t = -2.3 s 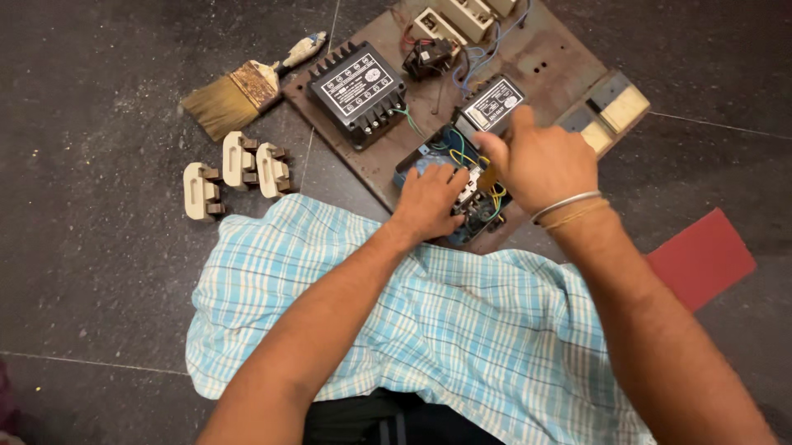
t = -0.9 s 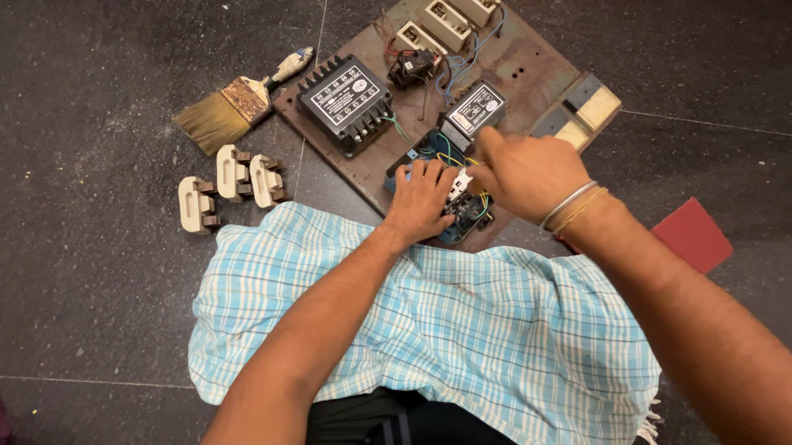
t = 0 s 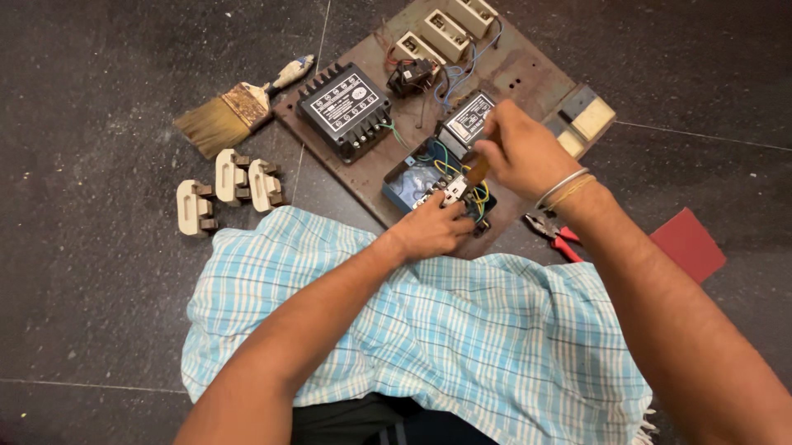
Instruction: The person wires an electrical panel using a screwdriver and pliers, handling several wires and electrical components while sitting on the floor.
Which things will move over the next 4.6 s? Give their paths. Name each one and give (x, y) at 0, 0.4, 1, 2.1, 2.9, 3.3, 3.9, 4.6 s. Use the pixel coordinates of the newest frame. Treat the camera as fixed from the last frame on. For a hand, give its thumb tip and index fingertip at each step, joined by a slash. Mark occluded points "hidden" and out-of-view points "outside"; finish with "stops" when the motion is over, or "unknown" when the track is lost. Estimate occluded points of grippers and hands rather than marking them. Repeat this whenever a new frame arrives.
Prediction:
wooden-handled screwdriver: (478, 169) (471, 169) (466, 174) (477, 176) (473, 173) (473, 179) (466, 186) (463, 191)
left hand: (454, 242)/(452, 236) (450, 240)/(449, 240) (455, 236)/(456, 232) (452, 248)/(451, 242) (447, 218)/(428, 214) (452, 219)/(436, 217) (452, 228)/(444, 237) (456, 226)/(443, 236)
right hand: (483, 141)/(498, 128) (471, 149)/(482, 131) (462, 156)/(470, 139) (472, 159)/(494, 139) (467, 155)/(488, 136) (471, 161)/(486, 143) (491, 183)/(478, 173) (482, 194)/(472, 184)

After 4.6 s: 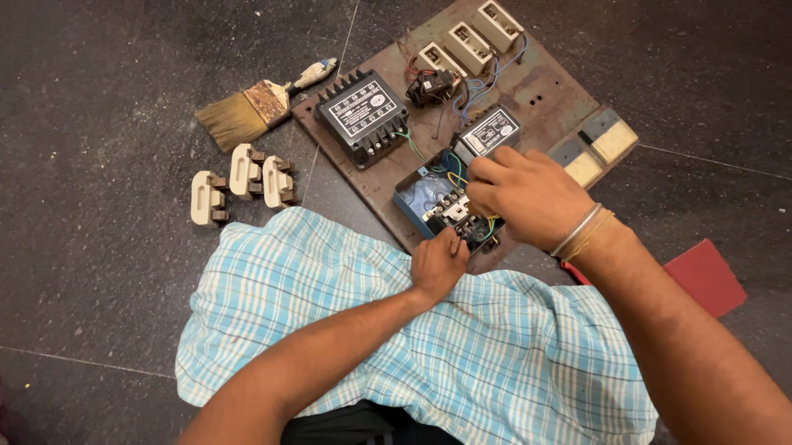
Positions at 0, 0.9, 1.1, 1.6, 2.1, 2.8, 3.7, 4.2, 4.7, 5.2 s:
wooden-handled screwdriver: (475, 210) (480, 203) (482, 186) (490, 236) (469, 243) (483, 253) (519, 223) (510, 153) (498, 151) (509, 161)
left hand: (466, 242)/(452, 251) (469, 237)/(450, 256) (470, 237)/(453, 256) (467, 241)/(458, 254) (465, 209)/(463, 203) (456, 231)/(463, 204) (449, 218)/(454, 196) (449, 203)/(445, 191) (454, 213)/(440, 190) (452, 215)/(445, 176)
right hand: (495, 215)/(486, 204) (477, 223)/(466, 186) (472, 196)/(469, 170) (490, 245)/(496, 237) (464, 252)/(471, 248) (462, 256)/(492, 258) (503, 217)/(504, 211) (558, 102)/(539, 126) (561, 108)/(527, 123) (564, 140)/(527, 155)

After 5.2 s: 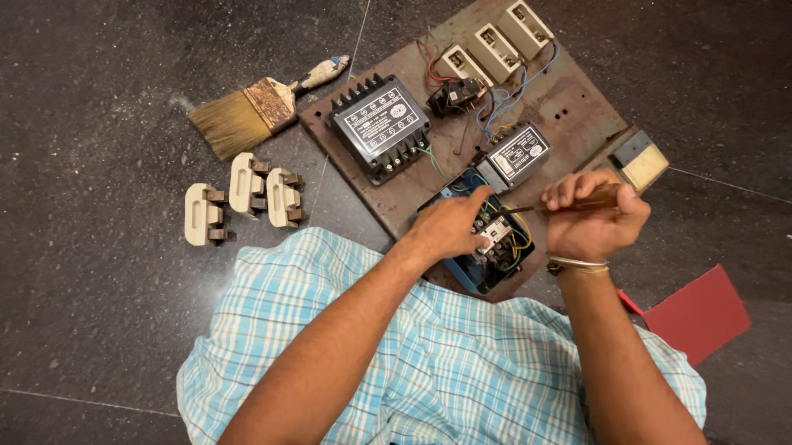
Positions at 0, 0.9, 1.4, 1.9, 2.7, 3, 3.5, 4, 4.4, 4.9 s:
wooden-handled screwdriver: (563, 203) (567, 203) (586, 220) (583, 209) (590, 245) (592, 271) (606, 273) (598, 258) (607, 259) (583, 251)
left hand: (485, 246)/(477, 202) (486, 224)/(488, 182) (476, 216)/(503, 201) (475, 213)/(486, 194) (469, 197)/(481, 164) (494, 228)/(495, 207) (500, 269)/(508, 211) (499, 268)/(503, 214) (503, 260)/(502, 217) (504, 270)/(501, 215)
right hand: (631, 189)/(583, 198) (644, 186)/(593, 199) (673, 203)/(611, 217) (650, 191)/(605, 193) (671, 236)/(613, 240) (577, 265)/(577, 265) (626, 255)/(613, 254) (617, 233)/(610, 235) (630, 237)/(621, 239) (595, 231)/(589, 236)

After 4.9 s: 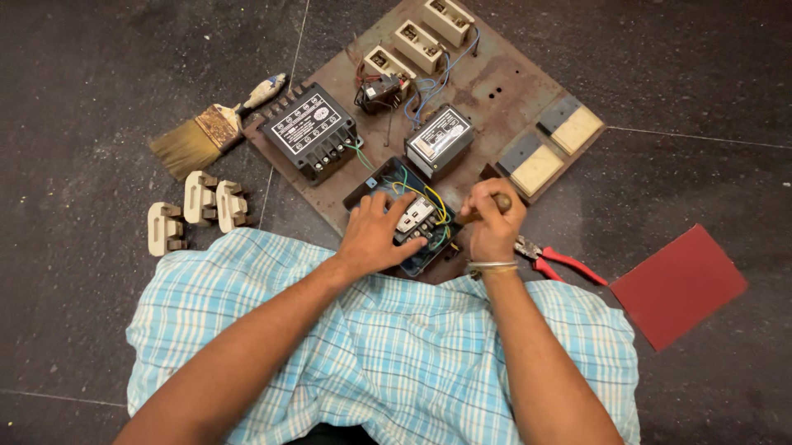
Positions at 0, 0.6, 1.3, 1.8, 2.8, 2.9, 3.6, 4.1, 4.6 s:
wooden-handled screwdriver: (478, 211) (480, 224) (467, 220) (488, 213) (467, 225) (465, 224) (467, 214) stops
right hand: (482, 190)/(482, 196) (513, 199)/(492, 213) (479, 195)/(467, 211) (520, 195)/(503, 207) (484, 203)/(472, 215) (475, 206)/(466, 218) (486, 185)/(482, 208) (483, 199)/(485, 212) (450, 215)/(464, 206)

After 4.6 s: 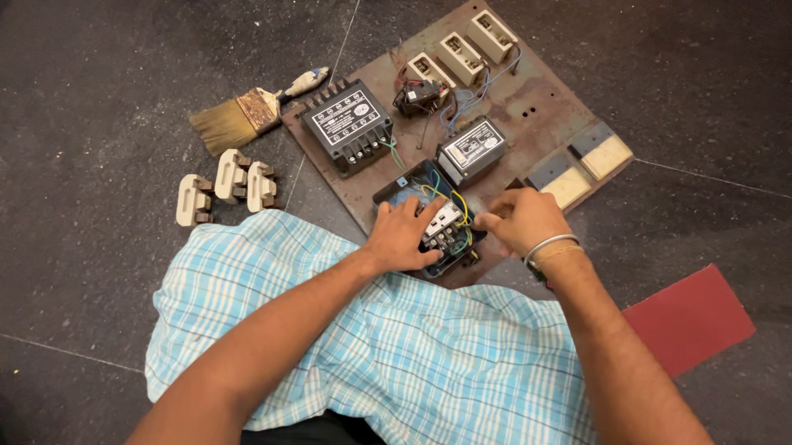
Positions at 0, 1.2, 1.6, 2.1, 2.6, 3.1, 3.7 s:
wooden-handled screwdriver: (493, 220) (498, 232) (496, 237) (483, 230) (481, 229) (473, 219) (473, 223)
left hand: (438, 256)/(442, 198) (437, 257)/(441, 199) (436, 258)/(441, 199) (435, 256)/(441, 199) (436, 257)/(443, 199) (449, 251)/(447, 189) (469, 241)/(470, 227)
right hand: (480, 220)/(493, 214) (499, 225)/(504, 228) (486, 232)/(498, 232) (480, 230)/(493, 225) (479, 233)/(495, 227) (489, 240)/(491, 235) (489, 241)/(479, 236)

